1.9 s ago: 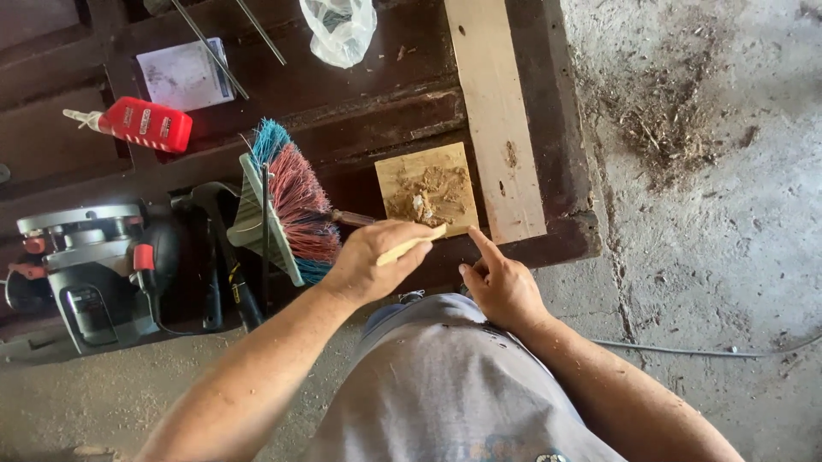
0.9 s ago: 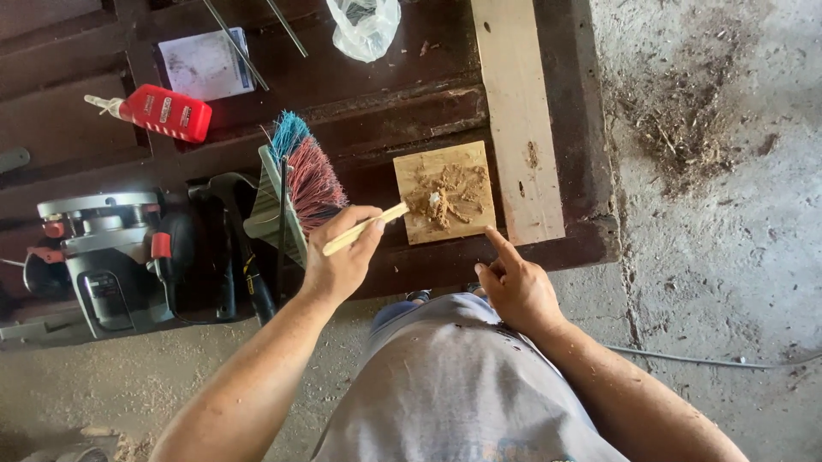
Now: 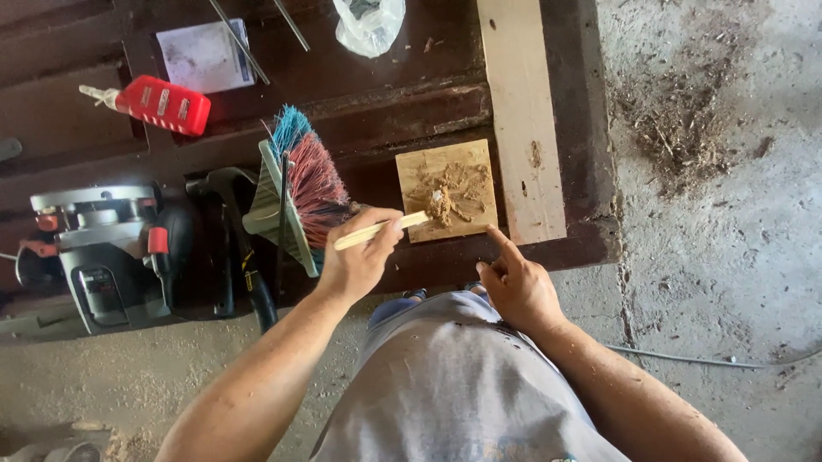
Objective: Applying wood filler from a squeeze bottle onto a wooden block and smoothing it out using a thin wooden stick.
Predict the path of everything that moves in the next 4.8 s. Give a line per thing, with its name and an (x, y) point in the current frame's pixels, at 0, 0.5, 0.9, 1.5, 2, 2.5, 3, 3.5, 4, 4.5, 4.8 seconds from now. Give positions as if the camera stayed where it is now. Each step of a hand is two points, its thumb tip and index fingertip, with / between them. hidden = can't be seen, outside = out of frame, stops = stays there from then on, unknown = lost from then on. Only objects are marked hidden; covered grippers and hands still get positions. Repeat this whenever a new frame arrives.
thin wooden stick: (381, 230) (380, 235) (411, 245) (383, 221) (379, 215) (389, 219) (401, 222) (405, 227) (406, 231) (396, 244) (410, 236)
left hand: (399, 227)/(403, 223) (395, 228)/(400, 225) (427, 250)/(437, 238) (400, 217)/(404, 209) (394, 211)/(398, 203) (406, 214)/(413, 204) (417, 224)/(422, 209) (424, 220)/(426, 212) (425, 222)/(428, 216) (419, 237)/(422, 233) (433, 230)/(430, 222)
right hand: (484, 271)/(492, 227) (485, 273)/(492, 229) (485, 272)/(491, 227) (479, 269)/(484, 227) (450, 233)/(456, 194) (446, 234)/(453, 199) (448, 241)/(453, 206) (445, 240)/(450, 210) (446, 242)/(451, 217) (464, 243)/(464, 224) (457, 241)/(457, 220)

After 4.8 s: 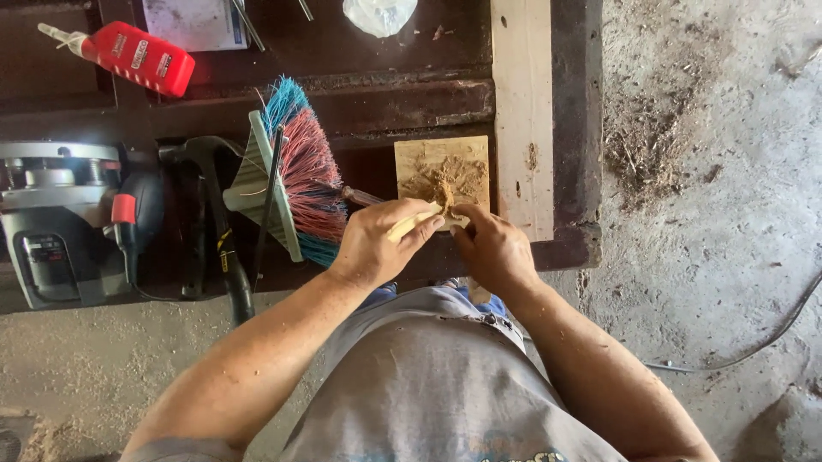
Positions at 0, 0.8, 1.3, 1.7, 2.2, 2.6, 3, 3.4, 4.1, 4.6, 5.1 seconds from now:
thin wooden stick: (415, 222) (418, 224) (408, 232) (392, 247) (380, 252) (384, 233) (378, 239) (411, 225) (429, 198) (411, 161) (416, 179)
left hand: (440, 218)/(436, 209) (448, 225)/(442, 223) (425, 243)/(430, 225) (408, 259)/(419, 237) (390, 267)/(403, 247) (392, 246)/(397, 234) (396, 251)/(396, 239) (428, 229)/(432, 220) (451, 198)/(446, 203) (435, 165)/(431, 171) (421, 185)/(427, 182)
right hand: (454, 232)/(455, 212) (466, 266)/(465, 251) (465, 270)/(463, 255) (463, 275)/(461, 258) (467, 275)/(462, 275) (456, 272)/(465, 273) (455, 274)/(466, 279) (488, 261)/(487, 271) (477, 246)/(473, 256) (469, 243)/(471, 241) (454, 206)/(464, 176)

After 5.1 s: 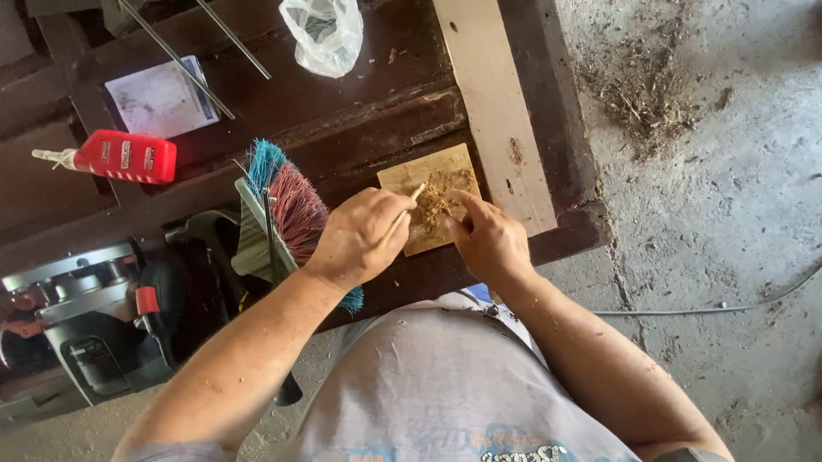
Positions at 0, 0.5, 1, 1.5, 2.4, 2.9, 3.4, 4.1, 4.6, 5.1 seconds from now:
thin wooden stick: (402, 214) (404, 243) (416, 240) (425, 242) (416, 249) (407, 254) (384, 280) (384, 257) (399, 252) (406, 250)
left hand: (408, 219)/(413, 213) (408, 244)/(421, 236) (430, 238)/(423, 230) (435, 241)/(433, 238) (417, 245)/(435, 237) (409, 270)/(430, 236) (400, 299)/(400, 264) (398, 259)/(402, 239) (409, 259)/(415, 238) (415, 260)/(416, 243)
right hand: (449, 224)/(451, 193) (433, 225)/(438, 204) (440, 219)/(443, 213) (443, 215)/(444, 210) (457, 220)/(457, 216) (465, 242)/(466, 236) (450, 216)/(447, 207) (432, 229)/(432, 205) (440, 221)/(436, 198) (435, 218)/(434, 201)

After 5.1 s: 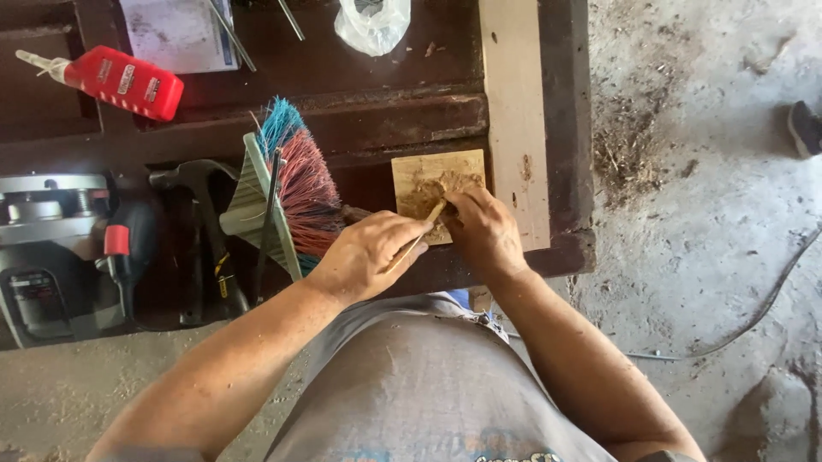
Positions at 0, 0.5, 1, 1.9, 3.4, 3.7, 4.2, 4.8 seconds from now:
thin wooden stick: (416, 237) (413, 240) (418, 239) (386, 246) (417, 231) (411, 242) (421, 223) (423, 235)
left hand: (424, 248)/(428, 232) (419, 254)/(424, 235) (415, 250)/(426, 238) (398, 247)/(402, 230) (413, 247)/(422, 239) (406, 254)/(417, 246) (411, 237)/(429, 225) (423, 244)/(433, 236)
right hand: (441, 214)/(445, 197) (444, 217)/(451, 202) (452, 217)/(456, 205) (430, 222)/(440, 198) (444, 216)/(452, 200) (441, 217)/(449, 203) (452, 219)/(460, 207) (474, 210)/(484, 188)

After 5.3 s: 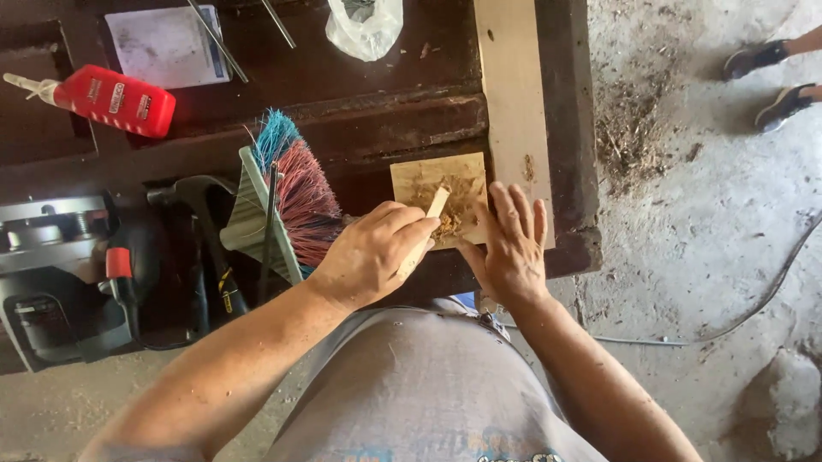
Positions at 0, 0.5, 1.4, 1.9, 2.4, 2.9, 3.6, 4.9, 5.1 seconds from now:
thin wooden stick: (424, 230) (430, 245) (393, 225) (405, 230) (400, 240) (381, 229) (384, 228) (401, 260) (400, 262)
left hand: (431, 244)/(435, 228) (439, 258)/(442, 243) (410, 233)/(409, 217) (409, 243)/(416, 235) (407, 245)/(413, 231) (388, 229)/(395, 221) (391, 229)/(397, 223) (410, 264)/(411, 253) (408, 267)/(409, 255)
right hand: (457, 239)/(475, 204) (463, 231)/(484, 193) (442, 236)/(448, 195) (438, 244)/(446, 200) (429, 218)/(437, 188) (440, 204)/(455, 177) (443, 206)/(451, 177) (431, 240)/(452, 205) (434, 230)/(446, 210)

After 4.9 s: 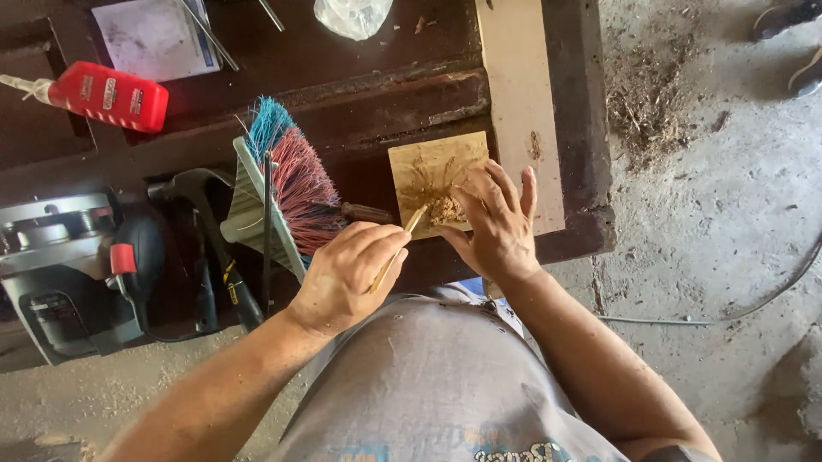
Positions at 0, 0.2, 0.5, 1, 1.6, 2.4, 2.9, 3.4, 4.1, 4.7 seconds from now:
thin wooden stick: (398, 249) (397, 252) (384, 256) (393, 251) (377, 246) (364, 198) (415, 228) (427, 234) (384, 199) (378, 189)
left hand: (407, 253)/(408, 242) (405, 256)/(406, 244) (393, 259)/(394, 247) (400, 255)/(404, 245) (383, 250)/(387, 240) (369, 195)/(373, 190) (424, 230)/(422, 225) (430, 235)/(432, 228) (394, 198)/(396, 200) (383, 187)/(389, 190)
right hand: (433, 227)/(453, 189) (435, 217)/(446, 195) (437, 216)/(447, 195) (440, 212)/(443, 202) (436, 212)/(430, 200) (466, 222)/(468, 213) (450, 209)/(458, 209) (443, 212)/(452, 203) (444, 229)/(451, 227) (458, 220)/(468, 218)

